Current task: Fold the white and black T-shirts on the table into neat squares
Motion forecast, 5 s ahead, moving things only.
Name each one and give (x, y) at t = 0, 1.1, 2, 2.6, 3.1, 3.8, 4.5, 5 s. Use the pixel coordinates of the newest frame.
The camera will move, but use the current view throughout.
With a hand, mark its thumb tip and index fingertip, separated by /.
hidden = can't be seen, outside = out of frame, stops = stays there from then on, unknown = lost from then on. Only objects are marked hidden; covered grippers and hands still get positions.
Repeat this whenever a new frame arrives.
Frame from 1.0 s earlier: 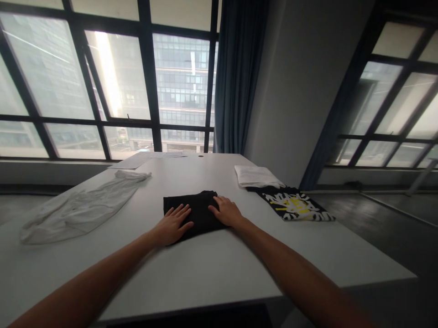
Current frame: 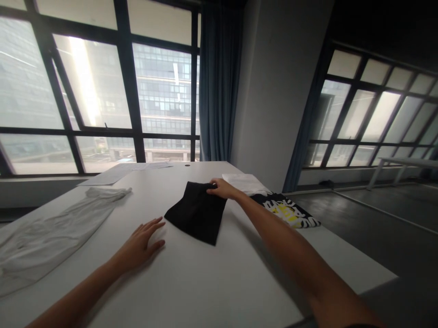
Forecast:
plain black T-shirt: (198, 212) (245, 183) stops
white T-shirt: (58, 231) (55, 239) (174, 227) (178, 231) (165, 246) (177, 256) (174, 257) (174, 237)
left hand: (164, 241)/(167, 223) (116, 231)/(114, 223) (126, 221)/(117, 229) (130, 230)/(130, 225) (133, 229)/(133, 232) (64, 236)/(95, 239) (123, 254)/(133, 221) (147, 199)/(146, 197)
right hand: (206, 193)/(207, 187) (207, 222)/(210, 217) (221, 214)/(227, 215) (224, 216)/(229, 216) (223, 216)/(225, 210) (246, 229)/(234, 228) (218, 230)/(216, 209) (205, 207)/(207, 196)

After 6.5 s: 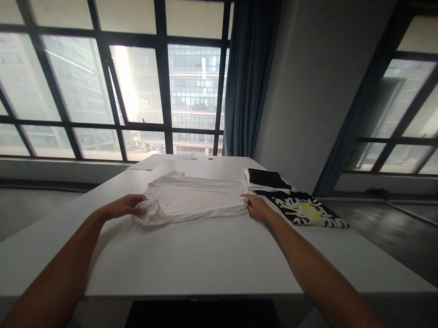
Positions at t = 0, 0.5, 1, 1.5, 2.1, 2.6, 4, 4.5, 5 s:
white T-shirt: (195, 198) (199, 199) (202, 203) (200, 201) (198, 203) (200, 204) stops
left hand: (148, 214)/(149, 211) (140, 212)/(143, 213) (134, 224)/(145, 214) (133, 225)/(138, 225) (146, 246)/(152, 246) (151, 225)/(155, 224) (160, 235)/(156, 240) (141, 234)/(150, 233) (132, 231)/(133, 234)
right hand: (250, 207)/(243, 202) (266, 212)/(264, 209) (263, 213)/(270, 215) (271, 210)/(265, 203) (253, 213)/(248, 210) (253, 214)/(249, 210) (260, 225)/(253, 215) (276, 229)/(267, 222) (277, 222)/(278, 221)

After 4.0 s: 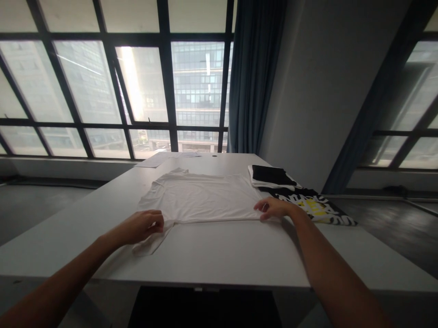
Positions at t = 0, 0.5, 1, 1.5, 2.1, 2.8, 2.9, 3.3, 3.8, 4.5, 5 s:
white T-shirt: (203, 199) (204, 199) (202, 200) (201, 200) (204, 199) (202, 199) (202, 198) (200, 199) (203, 204) (205, 213) (208, 219)
left hand: (163, 227)/(159, 232) (146, 226)/(154, 225) (137, 223)/(139, 226) (153, 197)/(150, 197) (160, 207)/(163, 196) (155, 199)/(150, 194) (151, 205)/(144, 202) (141, 216)/(139, 213) (152, 202)/(149, 200) (172, 194)/(172, 194) (179, 180)/(183, 176)
right hand: (261, 220)/(255, 211) (277, 224)/(268, 217) (278, 217)/(279, 216) (260, 198)/(263, 197) (257, 202)/(260, 199) (260, 199)/(264, 193) (261, 203)/(263, 195) (264, 197)/(263, 194) (269, 213)/(271, 205) (250, 193)/(251, 194) (246, 190)/(242, 188)

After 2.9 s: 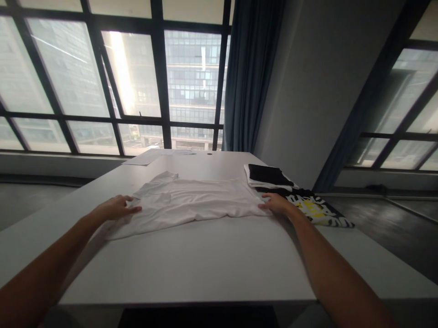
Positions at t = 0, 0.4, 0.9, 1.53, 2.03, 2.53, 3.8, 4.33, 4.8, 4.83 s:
white T-shirt: (197, 201) (196, 202) (198, 208) (200, 217) (203, 223) (196, 220) (207, 216) (213, 214) hidden hidden
left hand: (140, 210)/(133, 206) (128, 223)/(126, 219) (142, 207)/(138, 204) (164, 197)/(164, 196) (172, 181)/(176, 176) (152, 188)/(156, 186) (171, 217)/(169, 205) (175, 184)/(178, 178) unknown
right hand: (259, 206)/(261, 197) (262, 200)/(260, 196) (267, 216)/(268, 207) (248, 195)/(249, 196) (243, 192)/(239, 189) (252, 196)/(250, 195) (254, 214)/(249, 205) (249, 206)/(249, 207) (245, 207)/(243, 206) (245, 207)/(243, 206)

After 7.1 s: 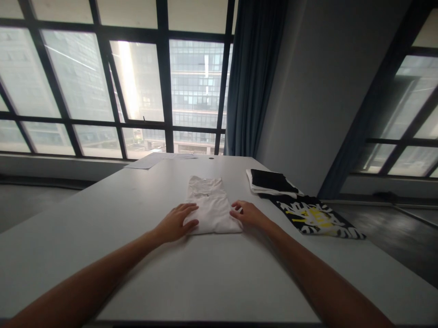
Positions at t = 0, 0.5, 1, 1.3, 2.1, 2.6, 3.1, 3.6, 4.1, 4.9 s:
white T-shirt: (211, 209) (211, 209) (213, 216) (214, 225) (208, 221) (208, 220) (256, 196) (316, 210) (316, 210) hidden
left hand: (197, 222)/(198, 208) (194, 234)/(201, 223) (193, 235)/(186, 240) (187, 198)/(188, 204) (200, 231)/(201, 213) (200, 228)/(196, 211) (197, 226)/(195, 215) (199, 223)/(196, 211) (201, 218)/(194, 207) (200, 215)/(197, 222)
right hand: (230, 213)/(230, 207) (237, 239)/(227, 219) (242, 236)/(246, 237) (235, 198)/(234, 201) (215, 223)/(216, 210) (223, 212)/(228, 202) (269, 176)/(264, 173) (265, 203)/(265, 197) unknown

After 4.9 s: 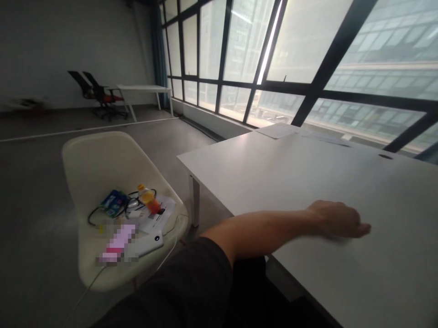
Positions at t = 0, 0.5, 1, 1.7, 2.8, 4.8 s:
white T-shirt: hidden hidden (344, 218) (378, 222) (354, 227) (271, 158)

